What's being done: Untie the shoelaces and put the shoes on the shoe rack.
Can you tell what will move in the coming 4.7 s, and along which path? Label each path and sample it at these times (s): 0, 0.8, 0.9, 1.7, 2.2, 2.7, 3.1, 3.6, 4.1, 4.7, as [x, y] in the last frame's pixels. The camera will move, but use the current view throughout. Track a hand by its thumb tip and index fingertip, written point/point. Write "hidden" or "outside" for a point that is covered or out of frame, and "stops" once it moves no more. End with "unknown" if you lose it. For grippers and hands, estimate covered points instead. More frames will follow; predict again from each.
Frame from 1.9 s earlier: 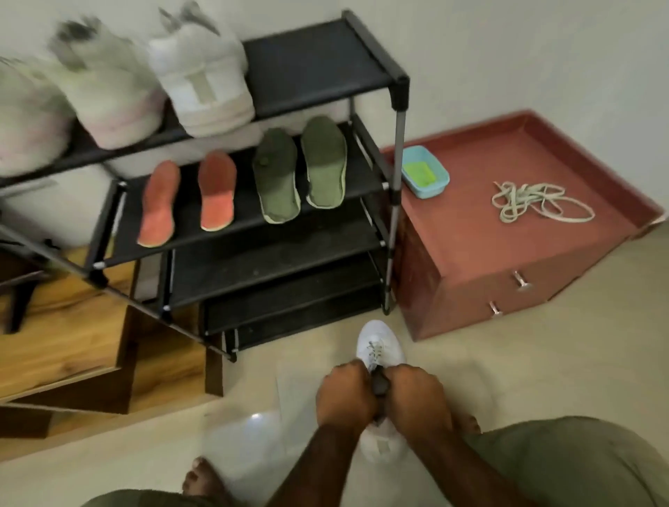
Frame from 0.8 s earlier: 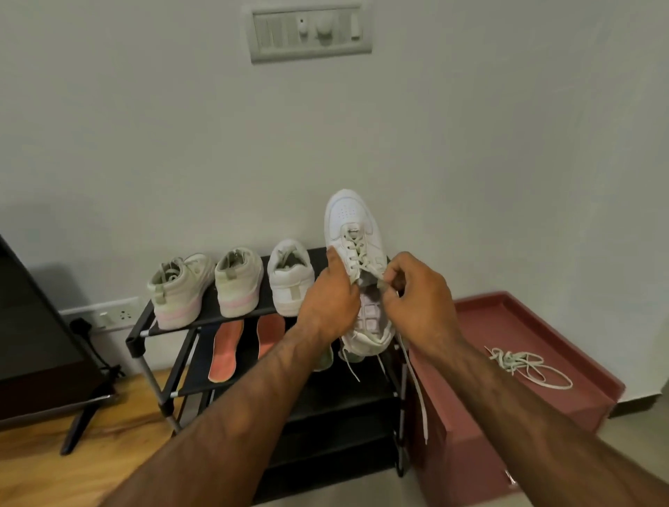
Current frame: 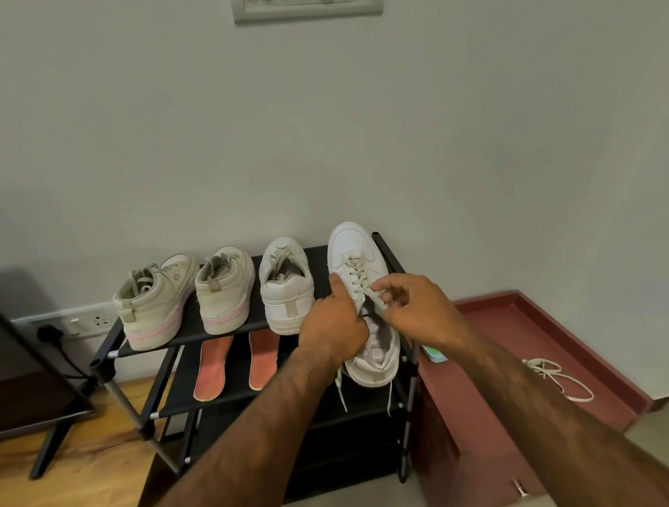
left hand: [356, 314]/[329, 269] [352, 317]/[331, 271] [351, 316]/[331, 271] [349, 316]/[331, 273] [348, 307]/[330, 275] [344, 304]/[333, 285] [349, 313]/[332, 286] [349, 320]/[328, 281] [347, 315]/[325, 279] [348, 310]/[329, 285]
right hand: [387, 315]/[370, 291] [367, 278]/[359, 264] [367, 280]/[357, 263] [362, 266]/[357, 264] [368, 259]/[374, 263] [368, 258]/[372, 260] [362, 266]/[356, 268] [353, 261]/[361, 264] [359, 269]/[361, 272] [366, 271]/[371, 275]

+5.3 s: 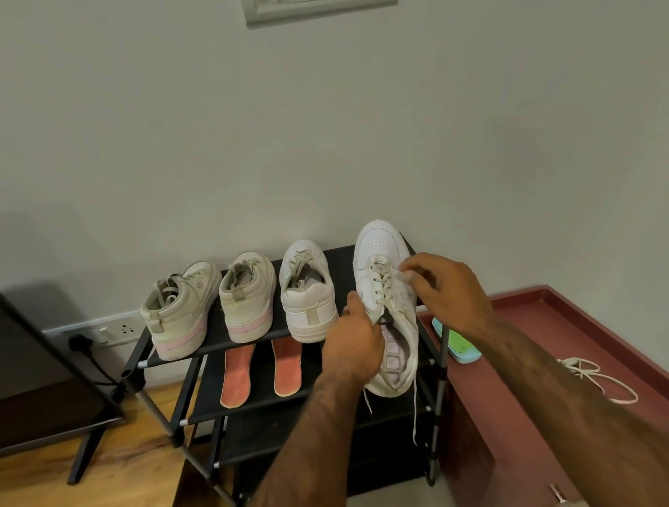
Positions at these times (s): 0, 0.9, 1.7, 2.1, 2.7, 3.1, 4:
left hand: [378, 314]/[355, 289] [374, 317]/[355, 295] [358, 272]/[365, 278] [376, 285]/[374, 282] [376, 279]/[368, 281] [373, 274]/[365, 281] [372, 289]/[370, 291]
right hand: [407, 273]/[398, 271] [392, 275]/[388, 283] [383, 274]/[379, 273] [391, 273]/[395, 276] [385, 289]/[384, 287] [383, 282]/[386, 284] [382, 287]/[386, 290]

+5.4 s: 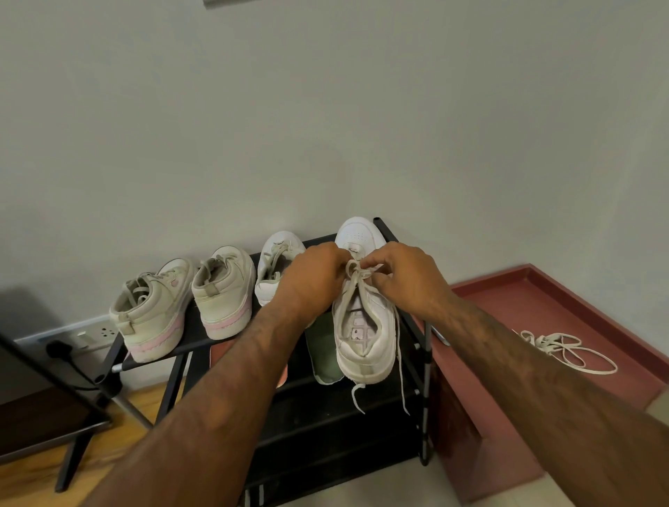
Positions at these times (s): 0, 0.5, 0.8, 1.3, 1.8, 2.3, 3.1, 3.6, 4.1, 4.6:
left hand: [344, 267]/[348, 274] [352, 270]/[343, 270] [342, 270]/[340, 270] [351, 272]/[343, 271] [339, 275]/[340, 278] [346, 283]/[342, 286] [347, 265]/[354, 263] [354, 270]/[362, 268] [351, 263]/[345, 259] [344, 274]/[351, 271]
right hand: [366, 272]/[357, 265] [362, 268]/[361, 267] [360, 269]/[360, 268] [362, 266]/[368, 271] [366, 274]/[360, 270] [367, 275]/[365, 276] [368, 278]/[362, 271] [370, 281]/[366, 275] [371, 282]/[366, 268] [364, 266]/[358, 262]

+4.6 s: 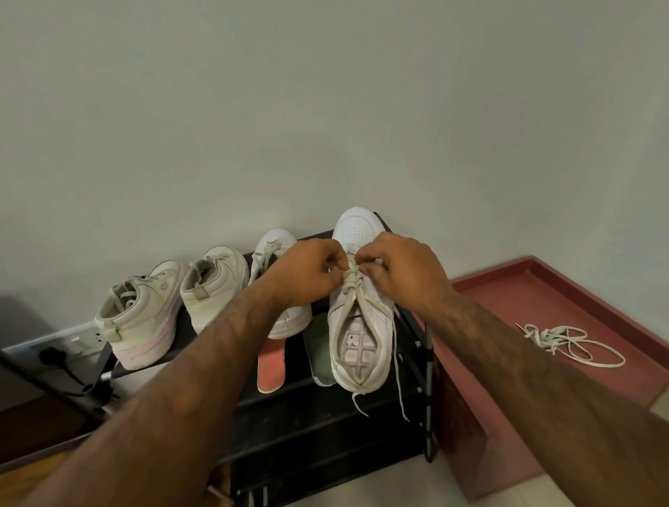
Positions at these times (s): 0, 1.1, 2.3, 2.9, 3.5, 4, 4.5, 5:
left hand: [339, 272]/[346, 269] [335, 255]/[342, 252] [344, 264]/[346, 264] [349, 270]/[348, 269] [344, 260]/[341, 265] [341, 263]/[340, 263] [340, 267]/[338, 269] [340, 260]/[338, 261]
right hand: [360, 263]/[353, 259] [362, 262]/[355, 254] [361, 272]/[360, 269] [358, 274]/[357, 272] [363, 256]/[370, 257] [358, 264]/[355, 261] [364, 265]/[366, 267] [362, 270]/[354, 264]

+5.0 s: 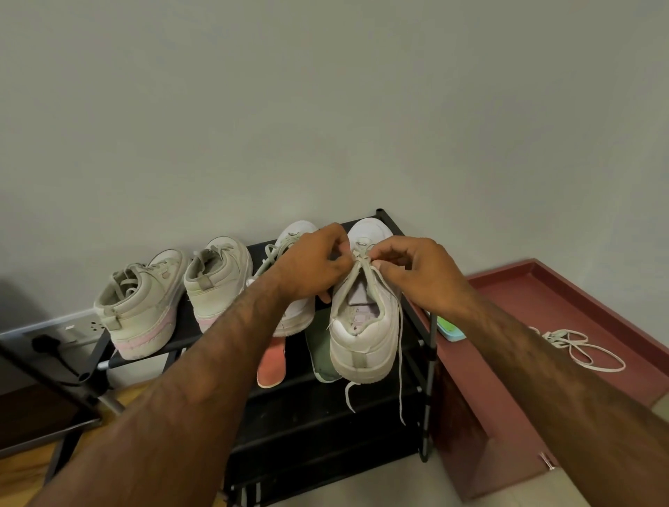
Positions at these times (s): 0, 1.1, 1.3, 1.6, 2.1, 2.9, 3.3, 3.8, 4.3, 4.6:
white low-top sneaker: [365, 300] [367, 296] [372, 288] [370, 280] [370, 277] [368, 277] [372, 276] [376, 280] [381, 266] [376, 269]
left hand: [351, 254]/[348, 255] [344, 263]/[350, 264] [347, 263]/[351, 270] [316, 231]/[320, 241] [329, 205]/[343, 205] [432, 456]/[422, 431] [361, 215]/[340, 205] [359, 229]/[370, 237] [351, 235]/[372, 242] [357, 225]/[372, 236]
right hand: [373, 264]/[365, 258] [369, 265]/[375, 274] [374, 248]/[379, 256] [411, 220]/[404, 221] [383, 202]/[379, 222] [353, 165]/[341, 187] [347, 171]/[358, 182] [363, 120]/[353, 130] outside outside

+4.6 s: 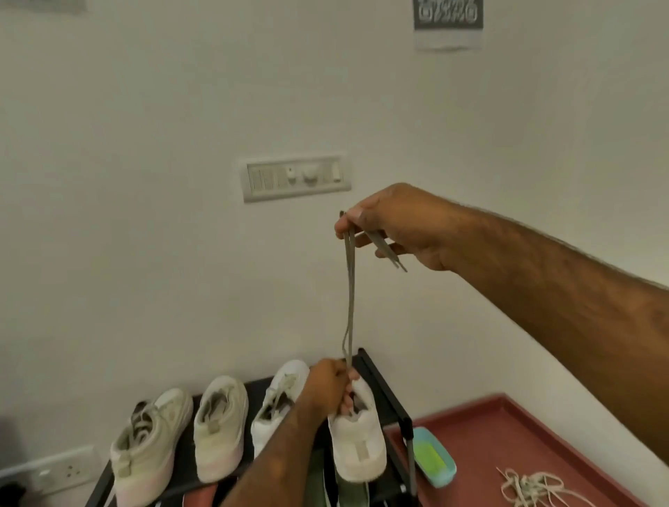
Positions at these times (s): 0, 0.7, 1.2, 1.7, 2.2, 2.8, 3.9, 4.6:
left hand: [341, 377]/[353, 387] [332, 379]/[342, 390] [326, 404]/[346, 385] [341, 412]/[345, 410] [342, 416]/[342, 423] [354, 417]/[349, 418] [346, 404]/[343, 413] [338, 413]/[332, 419]
right hand: [348, 222]/[339, 232] [336, 358]/[341, 356] [342, 401]/[351, 393] [352, 409]/[351, 415] [350, 406]/[356, 414] [358, 409]/[359, 387] [359, 403]/[346, 401] [355, 399]/[365, 392]

